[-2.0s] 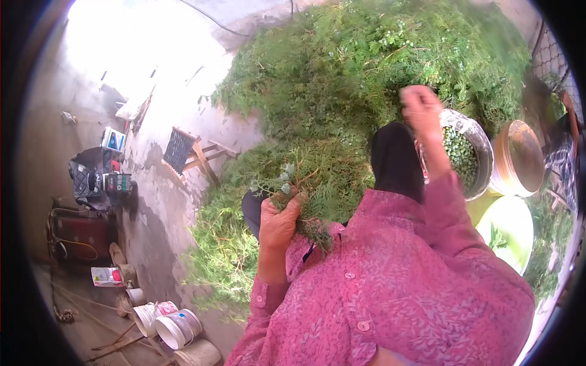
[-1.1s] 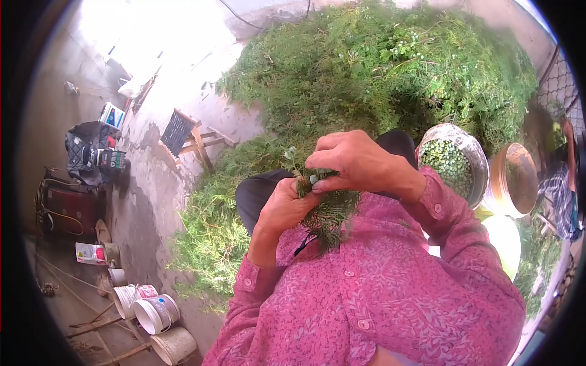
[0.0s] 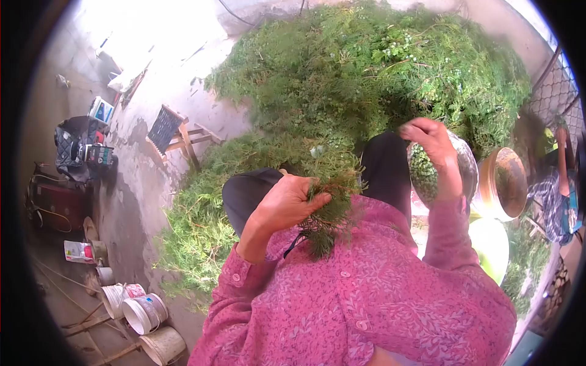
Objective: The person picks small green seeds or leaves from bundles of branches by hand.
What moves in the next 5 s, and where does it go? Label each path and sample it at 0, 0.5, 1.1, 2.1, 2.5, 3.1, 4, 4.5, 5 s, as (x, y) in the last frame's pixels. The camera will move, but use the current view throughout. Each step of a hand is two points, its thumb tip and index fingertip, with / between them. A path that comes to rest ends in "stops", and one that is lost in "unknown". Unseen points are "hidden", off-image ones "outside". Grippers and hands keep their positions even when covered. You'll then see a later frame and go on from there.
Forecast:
green cypress branch with cones: (328, 199) (320, 202) (312, 187) (313, 196) (301, 196) (198, 194) hidden hidden hidden
left hand: (326, 197)/(321, 195) (319, 205)/(327, 197) (288, 200)/(290, 194) (286, 203)/(289, 198) (287, 204)/(281, 205) (186, 204)/(189, 197) (194, 207)/(188, 200) (222, 188)/(226, 183) (226, 186)/(225, 184)
right hand: (408, 132)/(404, 129) (325, 165)/(310, 160) (340, 126)/(333, 125) (304, 167)/(302, 165) (314, 154)/(312, 158) (455, 129)/(453, 123) (425, 166)/(428, 162) (431, 170)/(434, 165) (422, 178)/(425, 172)

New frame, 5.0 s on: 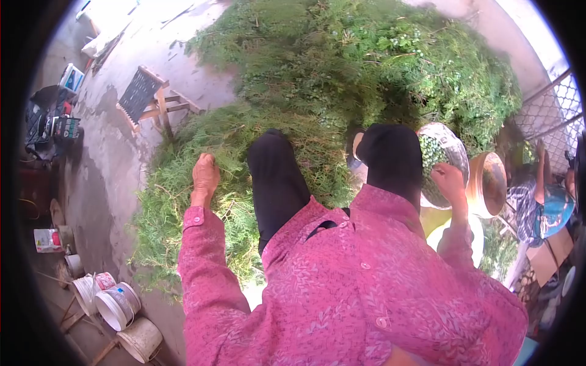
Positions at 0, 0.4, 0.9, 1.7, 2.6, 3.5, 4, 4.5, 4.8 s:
left hand: (215, 164)/(213, 160) (220, 166)/(217, 163) (383, 151)/(394, 129) (341, 71)/(337, 67) (320, 97)/(317, 88) (327, 103)/(321, 93) (324, 98)/(322, 90) stops
right hand: (434, 173)/(436, 166) (432, 183)/(432, 176) (406, 124)/(378, 133) (375, 103)/(375, 101) (350, 131)/(350, 133) (352, 127)/(357, 131) (352, 133)/(354, 134) (345, 138)/(348, 137) (344, 134)/(343, 136)

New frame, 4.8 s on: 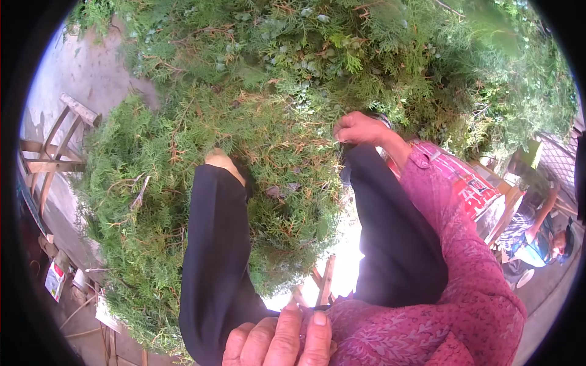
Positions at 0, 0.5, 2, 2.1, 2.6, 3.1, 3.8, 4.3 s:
small sprig with green cone cluster: hidden hidden hidden hidden (305, 112) outside hidden hidden
left hand: (320, 340)/(323, 317) (327, 342)/(326, 314) (324, 334)/(327, 308) (322, 335)/(325, 309) (305, 341)/(305, 320) unknown
right hand: (342, 138)/(339, 136) (320, 137)/(318, 128) (301, 112)/(299, 102) (301, 113)/(300, 103) (308, 125)/(306, 111) unknown

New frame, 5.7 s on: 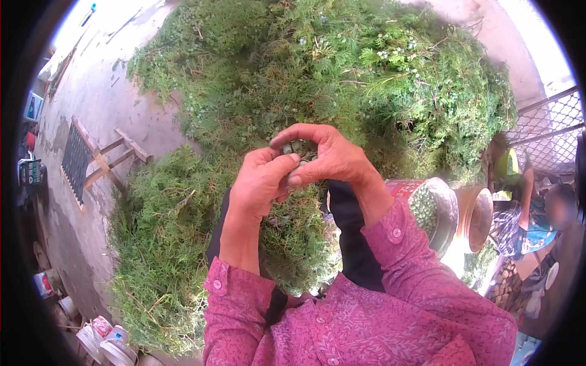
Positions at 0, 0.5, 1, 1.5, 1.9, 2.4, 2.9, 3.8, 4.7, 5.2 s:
small sprig with green cone cluster: (293, 152) (296, 153) (307, 157) (313, 153) (304, 156) (302, 157) (305, 160) (295, 157) hidden hidden
left hand: (294, 153)/(293, 163) (289, 147)/(294, 156) (292, 147)/(286, 165) (299, 146)/(299, 159) (287, 148)/(288, 160) (293, 151)/(296, 162) (288, 149)/(286, 165) (276, 152)/(277, 164) (304, 242)/(303, 242) (304, 234)/(304, 234)
right hand: (293, 184)/(275, 142) (293, 152)/(290, 138) (302, 135)/(301, 129) (312, 131)/(303, 127) (303, 143)/(294, 134) (304, 149)/(297, 138) (314, 140)/(309, 131) (311, 155)/(304, 141) (432, 214)/(433, 206) (298, 173)/(297, 169)

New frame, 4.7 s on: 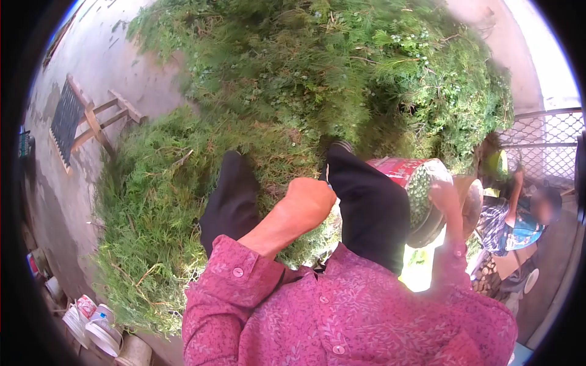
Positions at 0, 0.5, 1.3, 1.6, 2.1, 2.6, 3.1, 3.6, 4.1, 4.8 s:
leafy forked cypress branch: hidden hidden hidden hidden hidden (329, 82) (344, 70) (332, 142) (326, 91) (353, 89)
left hand: (317, 204)/(316, 204) (319, 195)/(318, 195) (303, 143)/(304, 138) (305, 133)/(306, 130) (306, 129)/(307, 124) (305, 126)/(305, 123) (292, 112)/(288, 99) (324, 136)/(324, 98) (280, 74)/(269, 65) (330, 125)/(328, 126)
right hand: (433, 191)/(435, 185) (304, 138)/(303, 135) (306, 119)/(304, 115) (414, 126)/(414, 122) (326, 82)/(339, 59) (343, 82)/(343, 79) (363, 81)/(360, 77) (336, 137)/(324, 121) (372, 87)/(361, 73) (419, 67)/(404, 53)

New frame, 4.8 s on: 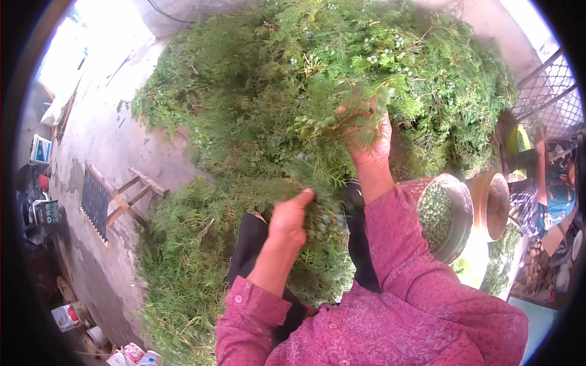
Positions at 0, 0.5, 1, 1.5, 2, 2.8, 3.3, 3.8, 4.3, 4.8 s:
leafy forked cypress branch: (320, 151) (287, 155) (258, 174) (266, 168) (276, 168) (255, 173) (255, 166) (262, 164) (258, 166) (260, 173)
left hand: (311, 189)/(312, 188) (269, 167)/(278, 157) (245, 166)/(253, 158) (262, 162)/(268, 157) (277, 166)/(278, 160) (250, 169)/(245, 161) (261, 172)/(252, 160) (282, 169)/(279, 164) (263, 170)/(251, 157) (254, 172)/(250, 159)
right hand: (377, 105)/(362, 93) (355, 135)/(327, 113) (289, 172)/(276, 158) (281, 177)/(283, 162) (291, 169)/(290, 158) (323, 143)/(310, 143) (315, 140)/(304, 134) (281, 169)/(279, 157) (315, 159)/(305, 162) (318, 132)/(316, 139)

